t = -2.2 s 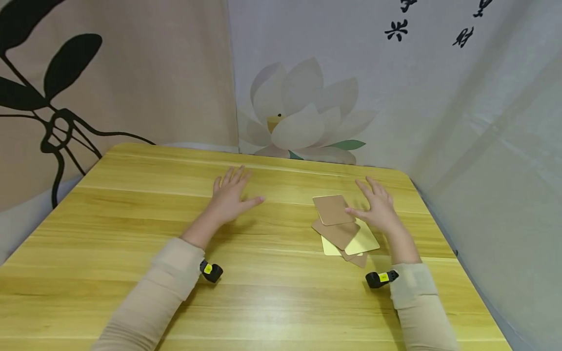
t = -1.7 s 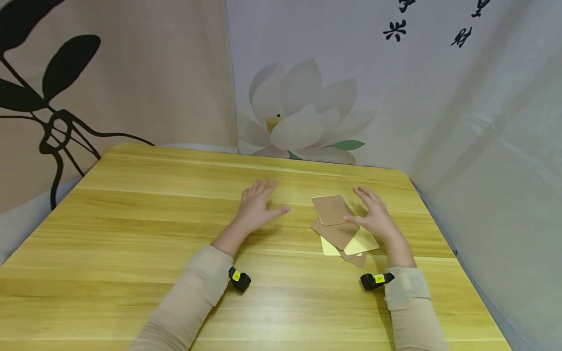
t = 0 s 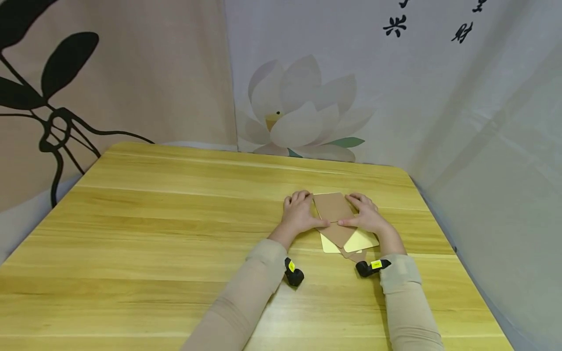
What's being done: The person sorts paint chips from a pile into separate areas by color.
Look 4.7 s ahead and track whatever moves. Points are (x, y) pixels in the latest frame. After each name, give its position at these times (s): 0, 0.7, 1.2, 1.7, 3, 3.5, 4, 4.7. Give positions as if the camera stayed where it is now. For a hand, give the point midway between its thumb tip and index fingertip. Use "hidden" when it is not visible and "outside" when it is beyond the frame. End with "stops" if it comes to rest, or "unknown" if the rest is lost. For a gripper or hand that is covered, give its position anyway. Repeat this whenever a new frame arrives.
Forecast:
brown square paint chip: (334, 208) (333, 207) (332, 206) (321, 207) (276, 209) (266, 211) stops
left hand: (316, 208) (316, 207) (314, 206) (302, 206) (257, 209) (247, 210) stops
right hand: (337, 207) (336, 207) (334, 209) (325, 209) (281, 212) (272, 212) stops

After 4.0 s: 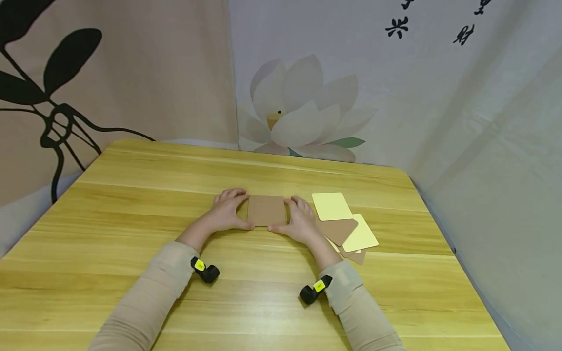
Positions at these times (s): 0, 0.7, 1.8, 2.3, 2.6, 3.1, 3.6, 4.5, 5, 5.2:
yellow square paint chip: (332, 206) (332, 206) (332, 206) (332, 206) (332, 206) (332, 205) (333, 206) (327, 211) (314, 218) (308, 222)
left hand: (247, 210) (247, 209) (292, 211) (310, 207) (316, 206) (317, 208) (317, 208) (310, 213) (296, 219) (290, 222)
right hand: (272, 212) (272, 212) (320, 210) (330, 207) (331, 206) unknown

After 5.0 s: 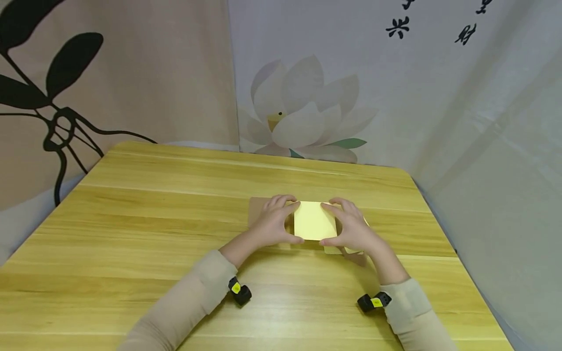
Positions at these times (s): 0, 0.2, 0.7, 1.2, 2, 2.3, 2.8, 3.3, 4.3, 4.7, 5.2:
yellow square paint chip: (314, 220) (309, 224) (292, 235) (277, 247) (264, 256) (264, 256) (273, 265) stops
left hand: (297, 221) (291, 224) (275, 233) (260, 246) (247, 255) (247, 256) (251, 251) (268, 240) (310, 221) (321, 217) (326, 222)
right hand: (315, 223) (310, 226) (297, 237) (285, 249) (271, 258) (271, 258) (277, 252) (302, 240) (336, 229) stops

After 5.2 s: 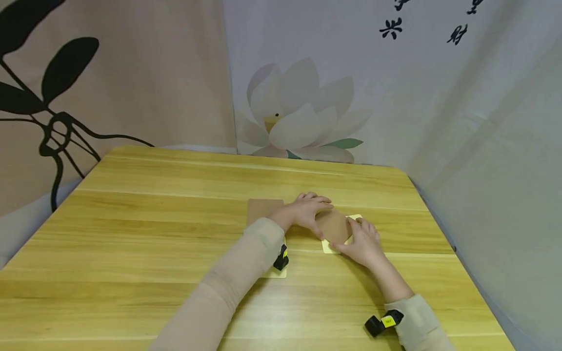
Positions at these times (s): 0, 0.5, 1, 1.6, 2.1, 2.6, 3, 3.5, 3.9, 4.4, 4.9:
brown square paint chip: (334, 226) (334, 226) (334, 226) (333, 221) (319, 215) (302, 214) (286, 212) (271, 211) (268, 213) stops
left hand: (324, 222) (324, 223) (324, 223) (325, 218) (310, 214) (293, 213) (279, 212) (263, 212) stops
right hand: (333, 230) (333, 231) (335, 230) (335, 224) (322, 218) (304, 216) (290, 213) (275, 213) stops

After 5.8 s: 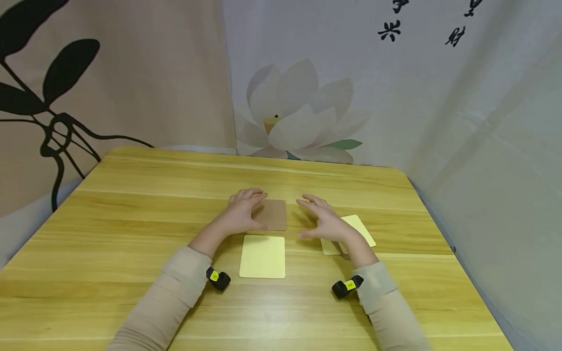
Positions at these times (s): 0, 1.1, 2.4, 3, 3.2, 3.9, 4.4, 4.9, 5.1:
yellow square paint chip: (356, 231) (356, 231) (351, 235) (351, 233) (350, 231) (322, 232) (294, 244) (271, 251) (267, 254)
left hand: (264, 210) (315, 230) (338, 237) (338, 235) (335, 233) (306, 235) (279, 246) (257, 254) (252, 256)
right hand: (292, 217) (339, 234) (347, 235) (348, 232) (348, 231) (324, 234) (298, 247) (275, 253) (270, 255)

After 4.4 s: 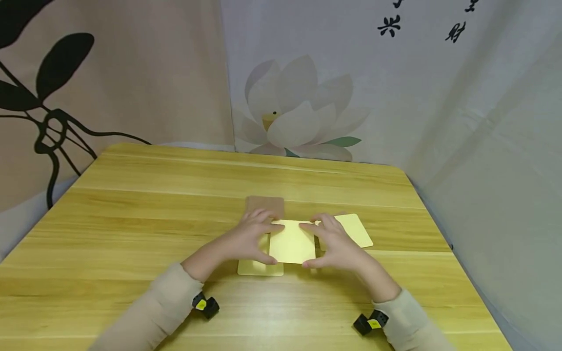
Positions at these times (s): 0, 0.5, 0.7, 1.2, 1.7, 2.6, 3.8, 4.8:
yellow square paint chip: (292, 242) (269, 249) (265, 252) (261, 254) stops
yellow square paint chip: (353, 230) (353, 230) (353, 230) (353, 230) (353, 230) (353, 230) (349, 233) (334, 229)
left hand: (277, 244) (255, 252) (250, 254) (246, 257) (259, 249) (320, 243) (334, 236) (318, 233)
right hand: (296, 245) (273, 251) (268, 253) (264, 255) (282, 249) (337, 236) (346, 233) (334, 231)

